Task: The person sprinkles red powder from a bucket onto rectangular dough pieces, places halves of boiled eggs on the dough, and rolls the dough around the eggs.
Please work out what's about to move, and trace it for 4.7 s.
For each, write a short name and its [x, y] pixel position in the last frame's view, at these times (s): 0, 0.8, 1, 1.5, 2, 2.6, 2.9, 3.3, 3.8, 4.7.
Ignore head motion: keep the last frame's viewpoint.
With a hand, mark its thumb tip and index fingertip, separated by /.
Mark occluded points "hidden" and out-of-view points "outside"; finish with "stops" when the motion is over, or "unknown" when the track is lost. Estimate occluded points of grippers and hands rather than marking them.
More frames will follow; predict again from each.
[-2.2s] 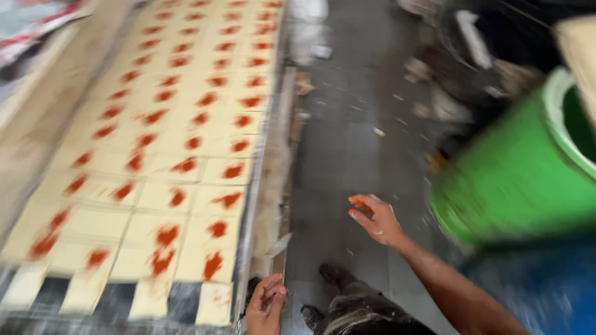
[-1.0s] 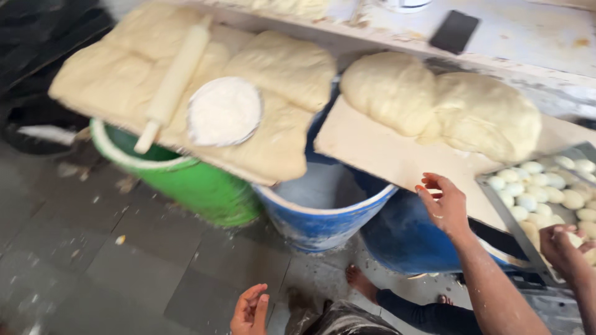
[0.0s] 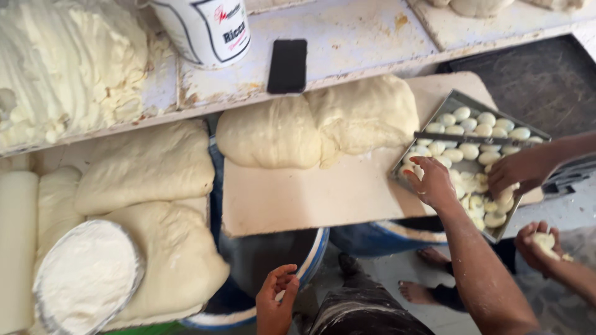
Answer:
long dark knife: [480, 140] [476, 158] [475, 165] [446, 166] [331, 186] [278, 180] [273, 177] [275, 182] [289, 198] [278, 206]
peeled boiled egg: hidden [413, 194] [413, 194] [397, 199] [330, 234] [278, 218] [287, 210] [289, 205] [275, 199] [289, 233]
left hand: [294, 279]/[291, 268] [404, 213]/[406, 194] [398, 209]/[398, 200] [395, 221]/[393, 209] [323, 221]/[330, 217] [277, 216]/[278, 213] [272, 214]/[277, 208] [267, 211]/[279, 206] [250, 207]/[269, 196] [271, 235]/[288, 227]
right hand: [409, 174]/[414, 159] [470, 166]/[465, 156] [478, 175]/[470, 166] [458, 182]/[453, 175] [357, 229]/[348, 209] [328, 232]/[320, 232] [327, 229]/[321, 220] [328, 232]/[326, 226] [348, 246]/[343, 236] [336, 259]/[340, 254]

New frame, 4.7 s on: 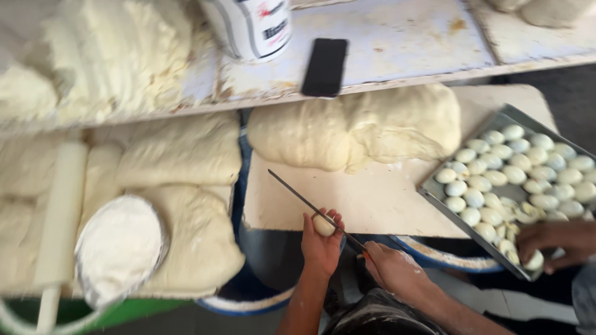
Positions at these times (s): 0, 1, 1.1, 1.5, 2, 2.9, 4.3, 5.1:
long dark knife: [319, 212] [335, 202] [339, 201] [357, 193] [334, 189] [272, 283] outside [325, 330]
peeled boiled egg: [323, 224] [190, 289] [158, 334] [297, 312] [302, 264] outside outside hidden
left hand: [305, 215]/[324, 211] [173, 288]/[176, 281] [144, 326]/[147, 316] [278, 311]/[275, 307] [290, 256]/[288, 254] outside outside outside
right hand: [365, 260]/[371, 256] [378, 222]/[374, 218] [383, 220]/[380, 217] [402, 208]/[395, 203] [384, 206]/[376, 191] [320, 281]/[309, 267] outside outside

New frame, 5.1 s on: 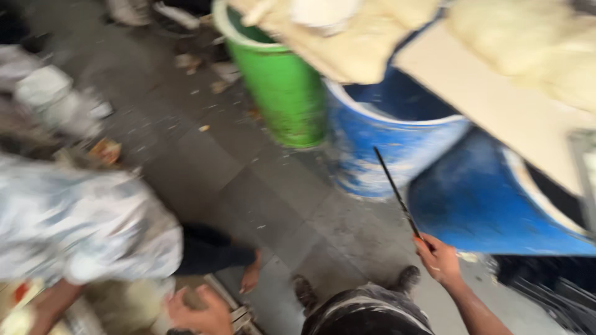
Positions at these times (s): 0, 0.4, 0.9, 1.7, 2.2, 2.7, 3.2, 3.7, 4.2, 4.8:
long dark knife: [400, 198] [537, 194] outside outside outside outside stops
boiled egg half: hidden hidden hidden hidden hidden hidden outside outside outside [588, 279]
boiled egg half: hidden hidden hidden hidden hidden [583, 292] [581, 292] outside [574, 271] [563, 262]
left hand: [199, 285]/[175, 294] [455, 221]/[455, 205] outside outside [593, 287]/outside [576, 324]/[576, 298] [577, 326]/[587, 315] outside outside/[590, 269] [585, 279]/[580, 261]
right hand: [415, 241]/[417, 236] [544, 253]/[529, 253] outside outside outside outside outside outside outside outside

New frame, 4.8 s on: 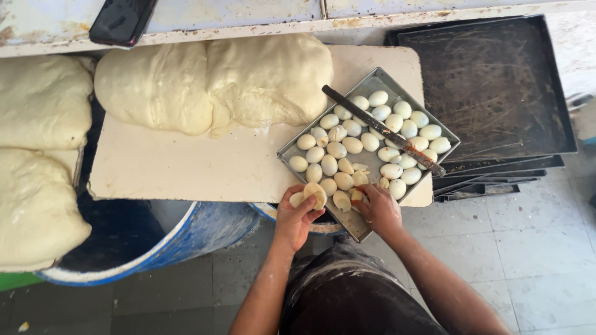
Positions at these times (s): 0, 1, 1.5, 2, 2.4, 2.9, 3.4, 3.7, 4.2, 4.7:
boiled egg half: [357, 196] [337, 201] [289, 169] [185, 211] [4, 311] outside outside outside outside outside
boiled egg half: [315, 195] [266, 215] [239, 209] [149, 263] outside outside outside outside outside outside
boiled egg half: [297, 199] [245, 219] [217, 216] [116, 283] outside outside outside outside outside outside
left hand: [312, 198]/[304, 187] [261, 218]/[255, 206] [235, 212]/[227, 204] [141, 267]/[132, 263] outside outside outside outside outside outside
right hand: [354, 204]/[359, 189] [336, 199]/[335, 193] [292, 166]/[285, 161] [187, 207]/[179, 208] [10, 305]/[2, 303] outside outside outside outside outside

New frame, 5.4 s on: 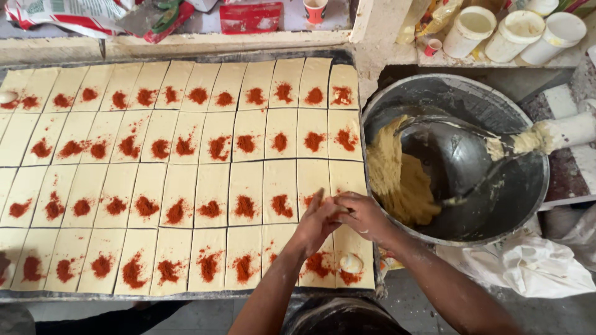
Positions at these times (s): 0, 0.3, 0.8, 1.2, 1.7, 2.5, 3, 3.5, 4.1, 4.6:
boiled egg half: [337, 208] [353, 145] [348, 141] [341, 144] stops
rectangular dough piece with red powder: [354, 258] [354, 258] [354, 258] [354, 258] [354, 258] [347, 277] [345, 277] [356, 266] stops
rectangular dough piece with red powder: [348, 183] [348, 183] [348, 183] [348, 183] [348, 183] [348, 183] [348, 183] [348, 183] [349, 188] [354, 202]
left hand: [328, 200]/[324, 191] [326, 185]/[327, 182] [301, 234]/[304, 229] [303, 252]/[304, 246] [305, 270]/[308, 260] [335, 267]/[336, 257] [339, 297]/[343, 285] [336, 274]/[336, 262] [329, 220]/[330, 208] [342, 202]/[342, 199]
right hand: [335, 217]/[329, 201] [352, 149]/[347, 138] [358, 154]/[356, 144] [349, 276]/[344, 255] [352, 252]/[352, 237] [357, 270]/[354, 260] [366, 282]/[354, 273] [338, 214]/[335, 200] [346, 173]/[361, 161] [359, 207]/[355, 201]

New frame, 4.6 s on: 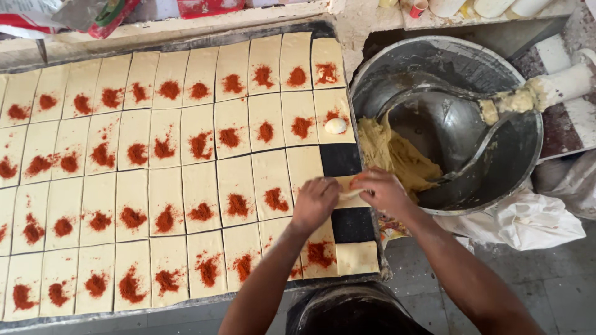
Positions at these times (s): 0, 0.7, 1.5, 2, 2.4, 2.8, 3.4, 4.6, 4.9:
rectangular dough piece with red powder: [333, 115] [337, 121] [347, 125] [338, 119] [330, 125] hidden hidden hidden hidden
left hand: [339, 189]/[339, 187] [342, 174]/[343, 162] [332, 136]/[327, 124] [281, 203]/[275, 191] [195, 302]/[181, 294] outside outside outside outside
right hand: [357, 193]/[352, 187] [344, 110]/[350, 102] [360, 131]/[355, 126] [338, 141]/[337, 127] [307, 174]/[307, 161] [162, 255]/[158, 247] outside outside outside

